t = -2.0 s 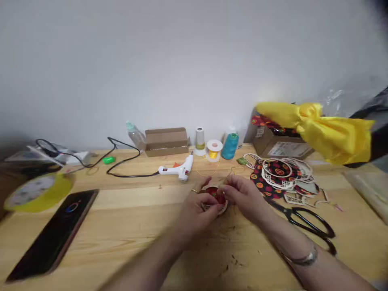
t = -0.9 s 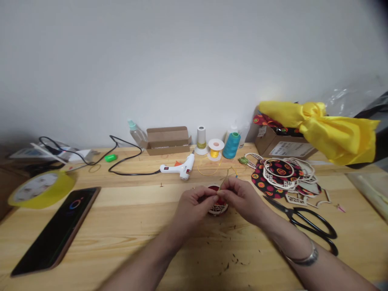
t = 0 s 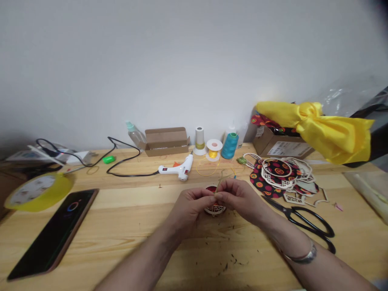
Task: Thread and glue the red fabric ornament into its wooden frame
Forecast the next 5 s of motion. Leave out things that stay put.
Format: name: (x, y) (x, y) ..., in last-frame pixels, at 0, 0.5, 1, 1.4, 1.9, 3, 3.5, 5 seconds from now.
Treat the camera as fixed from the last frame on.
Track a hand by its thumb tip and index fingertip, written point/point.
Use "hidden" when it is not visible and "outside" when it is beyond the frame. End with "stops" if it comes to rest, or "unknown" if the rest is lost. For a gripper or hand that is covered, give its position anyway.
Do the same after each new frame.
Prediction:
gold cord with teal tassel: (216, 194) (213, 189) (208, 189) (214, 189) (216, 189) (215, 193) (219, 189) (216, 195)
left hand: (219, 197)/(219, 199) (212, 189)/(213, 192) (209, 187)/(206, 193) (218, 195)/(219, 197) (219, 196)/(220, 197) (219, 194)/(220, 199) (214, 195)/(215, 202) (220, 198)/(222, 203)
right hand: (215, 194)/(218, 197) (218, 192)/(221, 201) (209, 218)/(211, 219) (212, 192)/(216, 194) (216, 190)/(219, 194) (215, 192)/(220, 196) (223, 184)/(225, 189) (216, 197)/(220, 199)

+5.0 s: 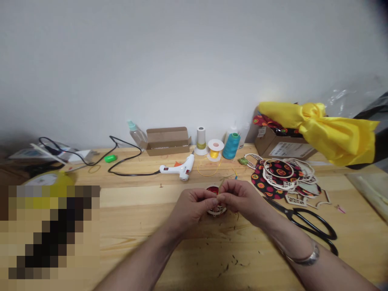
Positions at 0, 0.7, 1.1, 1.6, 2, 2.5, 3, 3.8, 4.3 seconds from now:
gold cord with teal tassel: (218, 196) (217, 194) (216, 195) (214, 191) (211, 191) (213, 184) (217, 189) stops
left hand: (222, 198)/(223, 203) (219, 198)/(220, 201) (219, 197)/(221, 200) (215, 193)/(216, 196) (212, 189)/(213, 190) (211, 187)/(212, 189) (219, 196)/(221, 197) stops
right hand: (217, 198)/(222, 199) (216, 196)/(220, 198) (216, 196)/(220, 198) (217, 192)/(214, 194) (216, 199)/(216, 205) (221, 192)/(217, 198) (216, 188)/(222, 194) stops

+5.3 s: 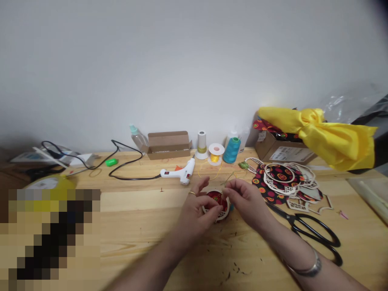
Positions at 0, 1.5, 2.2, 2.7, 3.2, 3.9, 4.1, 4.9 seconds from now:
gold cord with teal tassel: (224, 192) (218, 197) (211, 196) (217, 194) (225, 195) (218, 195) (216, 196) (221, 195)
left hand: (220, 207)/(221, 210) (220, 203)/(223, 205) (212, 193)/(214, 196) (218, 199)/(219, 201) (224, 207)/(227, 210) (218, 198)/(220, 202) stops
right hand: (223, 190)/(226, 196) (216, 198)/(221, 201) (214, 215)/(212, 218) (218, 193)/(215, 196) (225, 184)/(228, 198) (218, 193)/(210, 200) (216, 197)/(214, 198) (222, 193)/(225, 199)

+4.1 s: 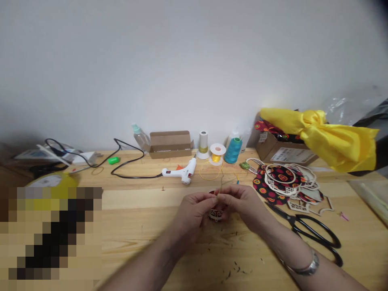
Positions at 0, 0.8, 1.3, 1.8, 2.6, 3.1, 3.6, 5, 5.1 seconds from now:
left hand: (221, 198)/(224, 203) (221, 197)/(221, 204) (220, 198)/(217, 204) (221, 208)/(228, 209) (220, 202)/(225, 193) (222, 199)/(223, 200) (223, 204)/(222, 207) (219, 198)/(219, 203) (222, 201)/(222, 206)
right hand: (218, 196)/(215, 198) (223, 193)/(226, 199) (224, 192)/(222, 197) (222, 191)/(228, 197) (221, 196)/(225, 201) (220, 197)/(225, 200) (218, 202)/(223, 204) (218, 193)/(217, 197) (218, 195)/(221, 200)

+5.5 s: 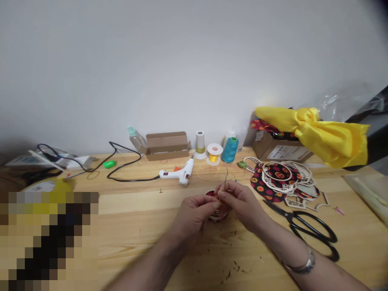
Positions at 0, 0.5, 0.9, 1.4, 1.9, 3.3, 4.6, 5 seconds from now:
left hand: (222, 202)/(224, 205) (223, 201)/(224, 204) (221, 200)/(222, 204) (220, 200)/(222, 203) (221, 210)/(223, 213) (220, 201)/(222, 205) (209, 190)/(209, 195) (220, 202)/(224, 206)
right hand: (217, 193)/(222, 197) (219, 192)/(225, 200) (217, 193)/(219, 201) (219, 197)/(220, 201) (222, 187)/(226, 193) (216, 199)/(221, 202) (219, 209)/(214, 210) (215, 197)/(219, 198)

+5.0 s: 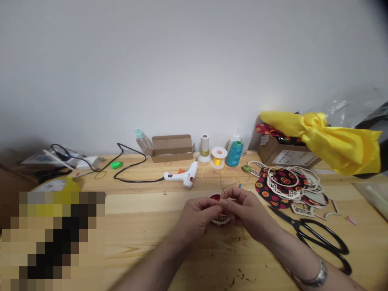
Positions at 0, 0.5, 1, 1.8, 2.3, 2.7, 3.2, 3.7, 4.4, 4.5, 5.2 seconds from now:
left hand: (225, 206)/(229, 210) (224, 204)/(226, 209) (223, 203)/(224, 210) (226, 215)/(230, 218) (221, 208)/(224, 196) (224, 208)/(229, 209) (227, 209)/(230, 214) (226, 208)/(227, 211) (217, 198)/(218, 201) (215, 197)/(215, 202) (228, 208)/(231, 211)
right hand: (219, 201)/(223, 202) (222, 198)/(229, 202) (220, 203)/(225, 206) (225, 195)/(231, 202) (223, 202)/(229, 208) (223, 202)/(228, 208) (223, 207)/(229, 210) (221, 208)/(226, 209) (221, 227)/(217, 231) (218, 232)/(217, 236) (223, 198)/(228, 202)

